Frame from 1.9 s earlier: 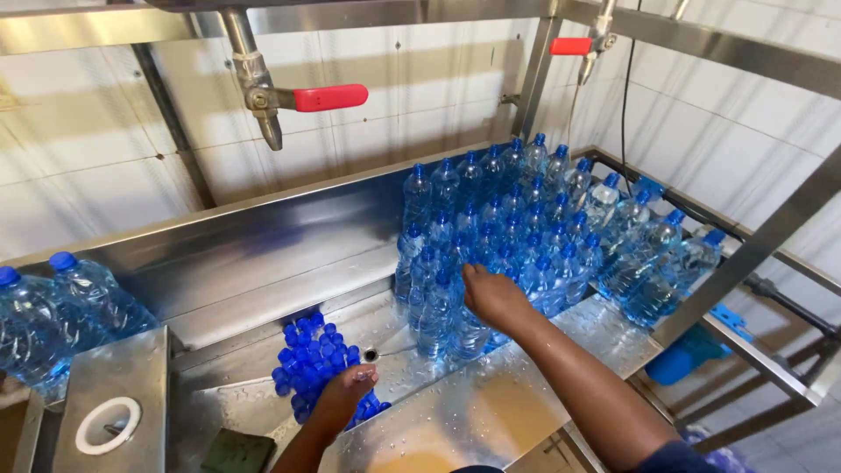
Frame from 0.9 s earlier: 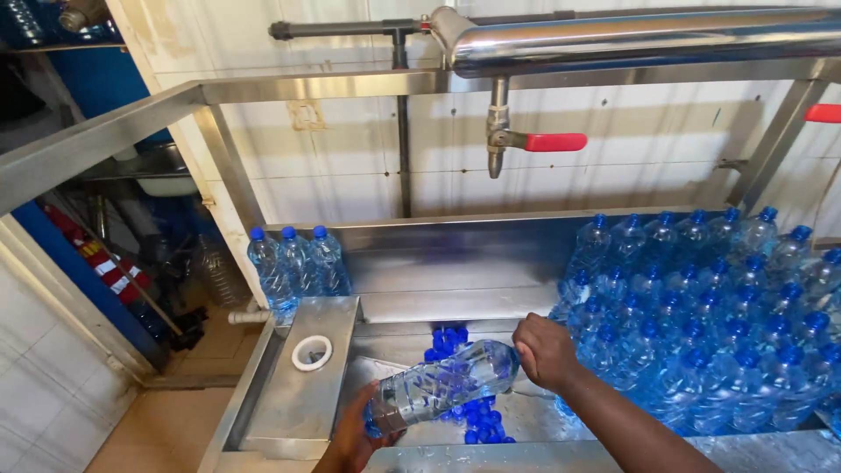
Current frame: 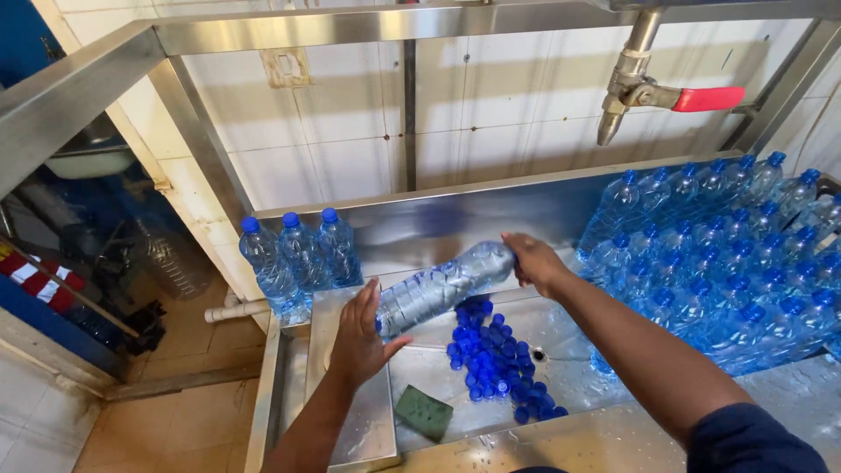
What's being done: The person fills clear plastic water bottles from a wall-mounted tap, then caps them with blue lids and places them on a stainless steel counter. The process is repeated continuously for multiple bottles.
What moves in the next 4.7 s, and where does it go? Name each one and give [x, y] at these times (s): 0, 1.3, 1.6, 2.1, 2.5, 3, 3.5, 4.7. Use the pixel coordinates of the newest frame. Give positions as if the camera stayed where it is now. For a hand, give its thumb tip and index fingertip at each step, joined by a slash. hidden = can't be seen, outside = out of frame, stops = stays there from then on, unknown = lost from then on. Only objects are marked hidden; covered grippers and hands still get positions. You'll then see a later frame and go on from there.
clear plastic water bottle: [444, 285] [374, 251] stops
clear plastic water bottle: [618, 335] [618, 335] [618, 335] [612, 335] [594, 346] [495, 356] [499, 378] [259, 293]
blue bottle cap: [507, 250] [367, 210] stops
blue bottle cap: hidden hidden hidden hidden hidden [563, 302] [548, 342] [232, 255]
left hand: [410, 331]/[384, 294] [378, 341]/[359, 313] [374, 331]/[365, 301] [523, 367]/[493, 330] [506, 375]/[509, 390] [426, 372]/[437, 373] [495, 435]/[484, 382] [290, 284]/[220, 278]
right hand: [506, 234]/[507, 255] [440, 375]/[443, 368] [493, 337]/[489, 338] [630, 289]/[620, 279] [608, 307]/[611, 312] [573, 303]/[565, 310] [542, 328]/[548, 347] [477, 401]/[472, 381]

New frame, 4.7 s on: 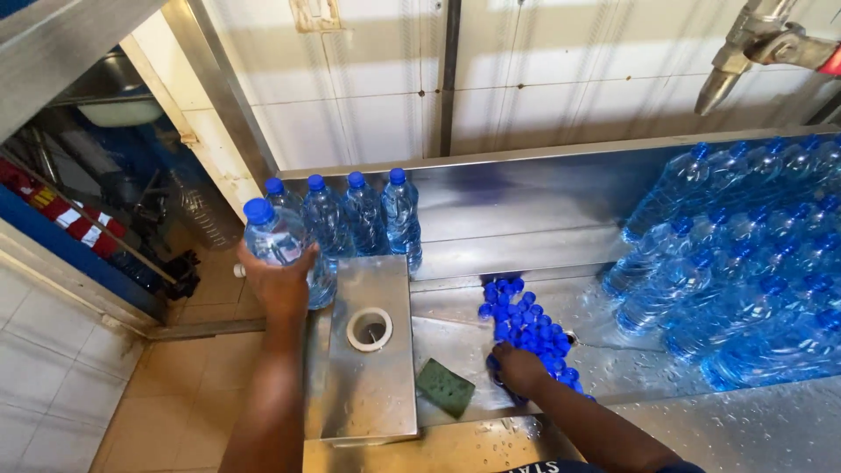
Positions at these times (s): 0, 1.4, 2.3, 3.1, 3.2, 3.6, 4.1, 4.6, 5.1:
clear plastic water bottle: [286, 252] [317, 277] stops
clear plastic water bottle: [660, 294] [648, 293] [592, 336] [490, 344] [505, 357] [503, 372] [476, 337] [328, 312] [305, 329]
blue bottle cap: [259, 210] [303, 246] stops
blue bottle cap: hidden hidden [683, 296] [596, 289] [610, 314] [513, 299] [393, 280] [271, 260] [290, 305]
left hand: [317, 245]/[248, 234] [465, 313]/[450, 292] [516, 347]/[507, 334] [414, 340]/[427, 342] [425, 351]/[436, 353] [480, 423]/[473, 377] [450, 399]/[434, 365] [370, 304]/[302, 281] [330, 335]/[292, 310]
right hand: [500, 373]/[496, 353] [660, 247]/[659, 251] [657, 261]/[642, 280] [585, 282]/[566, 271] [598, 286]/[588, 294] [559, 322]/[555, 345] [546, 265]/[539, 281] [465, 318]/[461, 299] [515, 366]/[504, 355]

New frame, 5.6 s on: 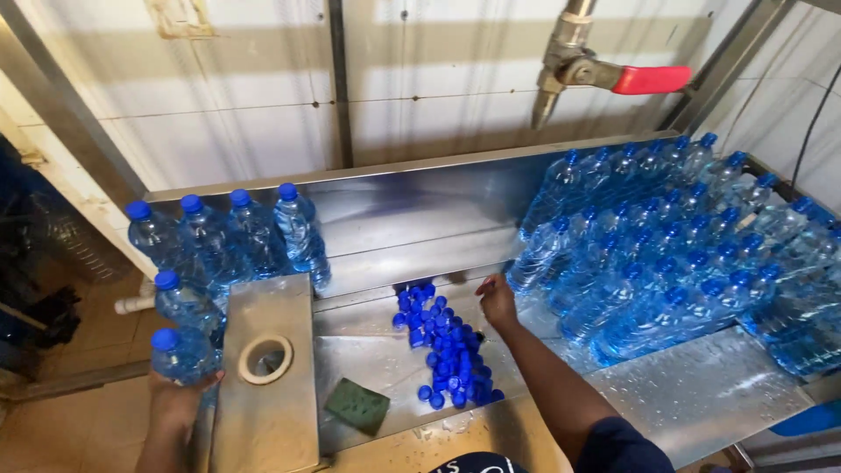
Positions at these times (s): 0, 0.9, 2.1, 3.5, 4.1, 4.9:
clear plastic water bottle: [188, 359] [201, 338] stops
clear plastic water bottle: [537, 256] [522, 276] [427, 370] [204, 413] [213, 384] [201, 381]
blue bottle cap: [166, 340] [179, 316] stops
blue bottle cap: hidden hidden [505, 319] [146, 407] [189, 357] hidden
left hand: [224, 372]/[182, 344] [372, 368]/[368, 363] [352, 394]/[354, 392] [192, 423]/[214, 412] [200, 391]/[245, 409] [318, 339]/[290, 336]
right hand: [484, 276]/[483, 281] [522, 259]/[526, 258] [492, 304]/[480, 300] [164, 401]/[176, 375] [388, 347]/[393, 334] [575, 280]/[592, 286]

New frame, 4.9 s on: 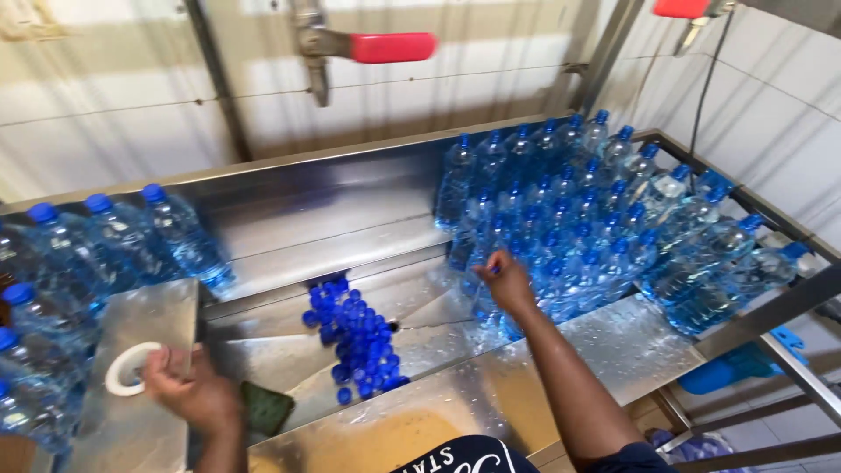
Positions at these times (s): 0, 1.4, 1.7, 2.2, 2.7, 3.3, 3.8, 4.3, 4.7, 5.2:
clear plastic water bottle: [490, 300] [356, 326] [283, 361] [138, 407] [70, 428] [55, 469] outside outside stops
clear plastic water bottle: hidden hidden hidden hidden hidden hidden hidden hidden [496, 314] [496, 296]
blue bottle cap: [495, 268] [419, 267] [347, 282] [183, 318] [37, 364] [11, 432] outside hidden hidden hidden
left hand: [194, 348]/[160, 348] [272, 362]/[292, 347] [199, 403]/[244, 388] [46, 471]/[85, 461] outside/[39, 462] outside/[85, 450] outside [129, 445]/[74, 444] [311, 367]/[309, 347] [382, 349]/[381, 346]
right hand: [475, 266]/[490, 271] [418, 240]/[406, 259] [344, 260]/[323, 276] [204, 280]/[239, 298] [41, 371]/[60, 370] [42, 448]/[37, 415] [396, 325]/[396, 320] [410, 378]/[412, 373] [478, 287]/[482, 278] [484, 264]/[481, 262]

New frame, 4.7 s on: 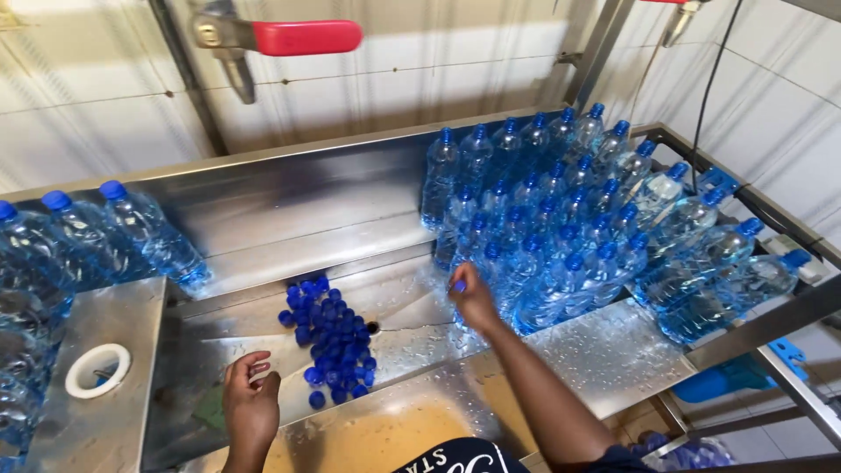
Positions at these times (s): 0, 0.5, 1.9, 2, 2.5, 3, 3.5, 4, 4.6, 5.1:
clear plastic water bottle: [469, 322] [467, 305] [262, 372] [255, 358] [221, 363] [180, 321] [122, 283] [37, 244] [31, 255] [31, 255]
blue bottle cap: [460, 285] hidden hidden [308, 307] [280, 316] [201, 274] [64, 257] outside outside outside
left hand: [269, 376]/[268, 355] [347, 357]/[348, 353] [203, 377]/[247, 378] [184, 378]/[206, 370] [185, 394]/[161, 366] [211, 371]/[136, 336] [198, 294]/[139, 281] [117, 264]/[29, 264] [241, 329]/[225, 318] [304, 363]/[291, 351]
right hand: [451, 293]/[455, 285] [455, 271]/[453, 269] [335, 288]/[348, 291] [341, 257]/[371, 288] [340, 277]/[343, 308] [283, 240]/[296, 268] [249, 314]/[264, 311] [352, 408]/[343, 393] [418, 285]/[414, 277] [458, 231]/[465, 234]

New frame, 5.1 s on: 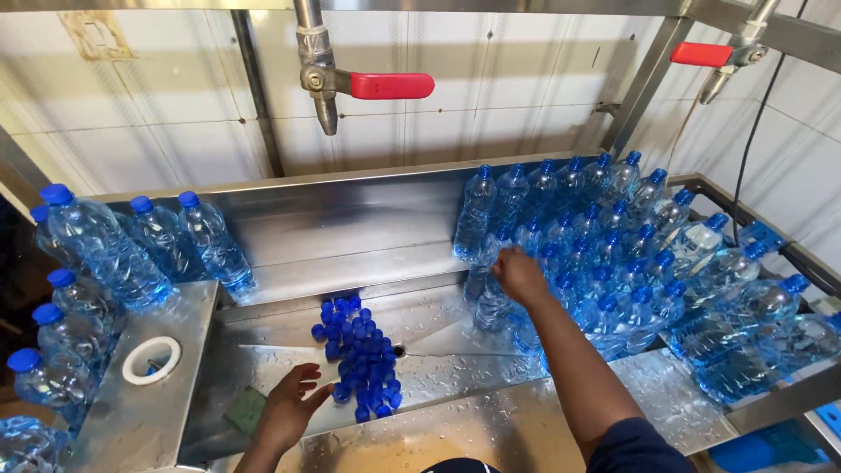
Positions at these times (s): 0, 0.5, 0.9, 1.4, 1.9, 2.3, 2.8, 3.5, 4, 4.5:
clear plastic water bottle: [495, 301] [431, 369] [424, 381] [425, 387] [420, 393] [407, 398] [352, 347] [267, 379] [240, 359] [218, 296]
blue bottle cap: [445, 315] [436, 316] hidden hidden hidden hidden [437, 306] [368, 316] [335, 303] [276, 237]
left hand: [334, 383]/[321, 370] [451, 386]/[417, 335] [439, 381]/[391, 340] [442, 400]/[409, 351] [445, 400]/[396, 351] [373, 377]/[391, 372] [311, 357]/[283, 333] [210, 375]/[241, 380] [202, 355]/[238, 367] [254, 338]/[219, 301]
right hand: [492, 267]/[499, 271] [425, 315]/[430, 323] [365, 332]/[388, 337] [375, 348]/[387, 355] [394, 367]/[398, 346] [413, 350]/[395, 349] [433, 280]/[421, 297] [358, 328]/[359, 301] [333, 282]/[356, 299] [256, 234]/[289, 252]

